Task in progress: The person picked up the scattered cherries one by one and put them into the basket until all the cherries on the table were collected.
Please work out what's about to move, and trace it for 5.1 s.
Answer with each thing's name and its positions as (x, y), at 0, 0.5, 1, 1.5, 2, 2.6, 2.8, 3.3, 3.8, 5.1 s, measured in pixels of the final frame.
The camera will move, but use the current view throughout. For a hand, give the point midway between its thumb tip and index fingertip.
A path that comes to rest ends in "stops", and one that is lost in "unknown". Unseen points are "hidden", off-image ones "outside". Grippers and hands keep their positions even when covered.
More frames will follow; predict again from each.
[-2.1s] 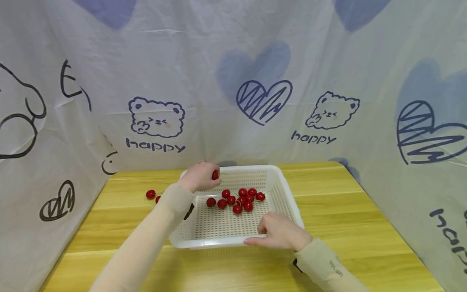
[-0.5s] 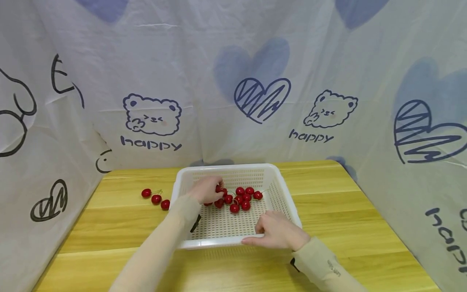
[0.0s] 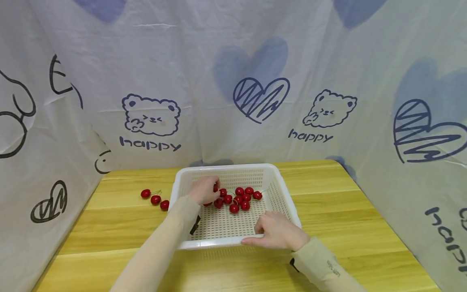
left hand: (217, 190) (217, 190) (218, 188) (214, 186) (209, 180) (202, 172) (195, 170) (175, 170) (156, 178) (154, 195)

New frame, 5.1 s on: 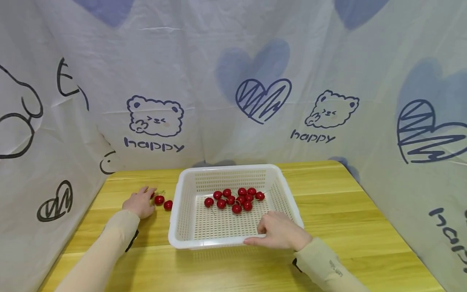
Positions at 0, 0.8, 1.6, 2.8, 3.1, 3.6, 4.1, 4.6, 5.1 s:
red cherry: (152, 195) hidden hidden hidden hidden (156, 184) (171, 171) (184, 168) (201, 170)
left hand: (158, 195) (154, 198) (149, 206) (145, 209) (147, 204) (160, 188) (173, 176) (187, 171) (203, 173)

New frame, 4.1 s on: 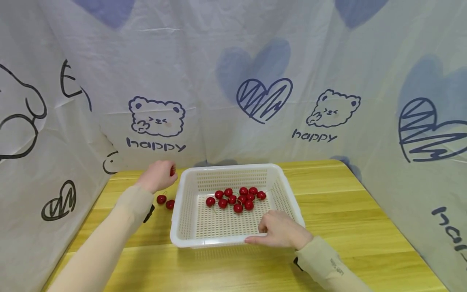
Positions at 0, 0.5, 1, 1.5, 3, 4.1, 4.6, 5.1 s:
red cherry: (172, 171) (184, 168) (200, 169) (214, 174) (231, 187) (239, 192) (238, 205) (238, 205)
left hand: (174, 175) (188, 171) (204, 173) (217, 177) (236, 188) (243, 194) (242, 194) (233, 186)

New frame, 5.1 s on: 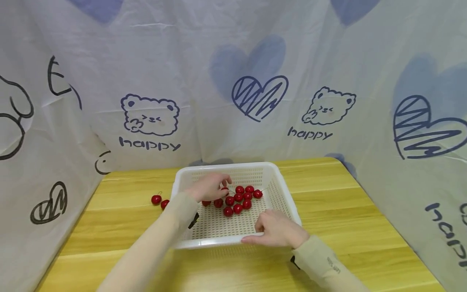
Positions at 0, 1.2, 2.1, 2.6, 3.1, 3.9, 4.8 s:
white plastic basket: (233, 204) (243, 199) stops
red cherry: (165, 204) (165, 204) (165, 204) (167, 206) (166, 206) (166, 211) (165, 214)
left hand: (229, 186) (180, 169) (171, 199) (172, 205) (171, 203) (172, 209) (170, 212)
right hand: (253, 233) (262, 226) stops

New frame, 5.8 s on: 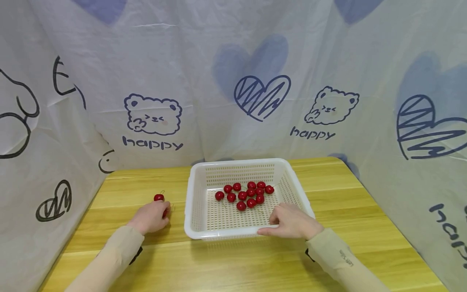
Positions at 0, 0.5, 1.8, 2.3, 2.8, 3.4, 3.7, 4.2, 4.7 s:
red cherry: (165, 214) (164, 209) (176, 179) (197, 171) (216, 169) (227, 171) (230, 174) (232, 177) (230, 183)
left hand: (169, 214) (169, 211) (183, 181) (201, 173) (220, 171) (232, 173) (234, 174) (236, 178) (234, 186)

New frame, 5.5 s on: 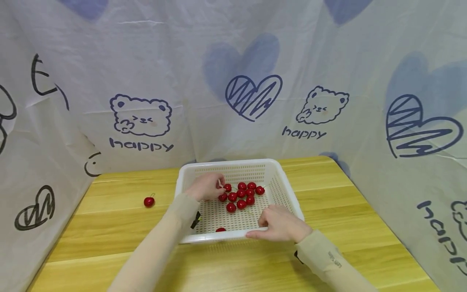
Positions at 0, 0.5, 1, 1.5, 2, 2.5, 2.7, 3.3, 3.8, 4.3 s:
left hand: (223, 187) (214, 179) (198, 170) (172, 169) (155, 179) (155, 185) (156, 189) (160, 199) (160, 201) (157, 203)

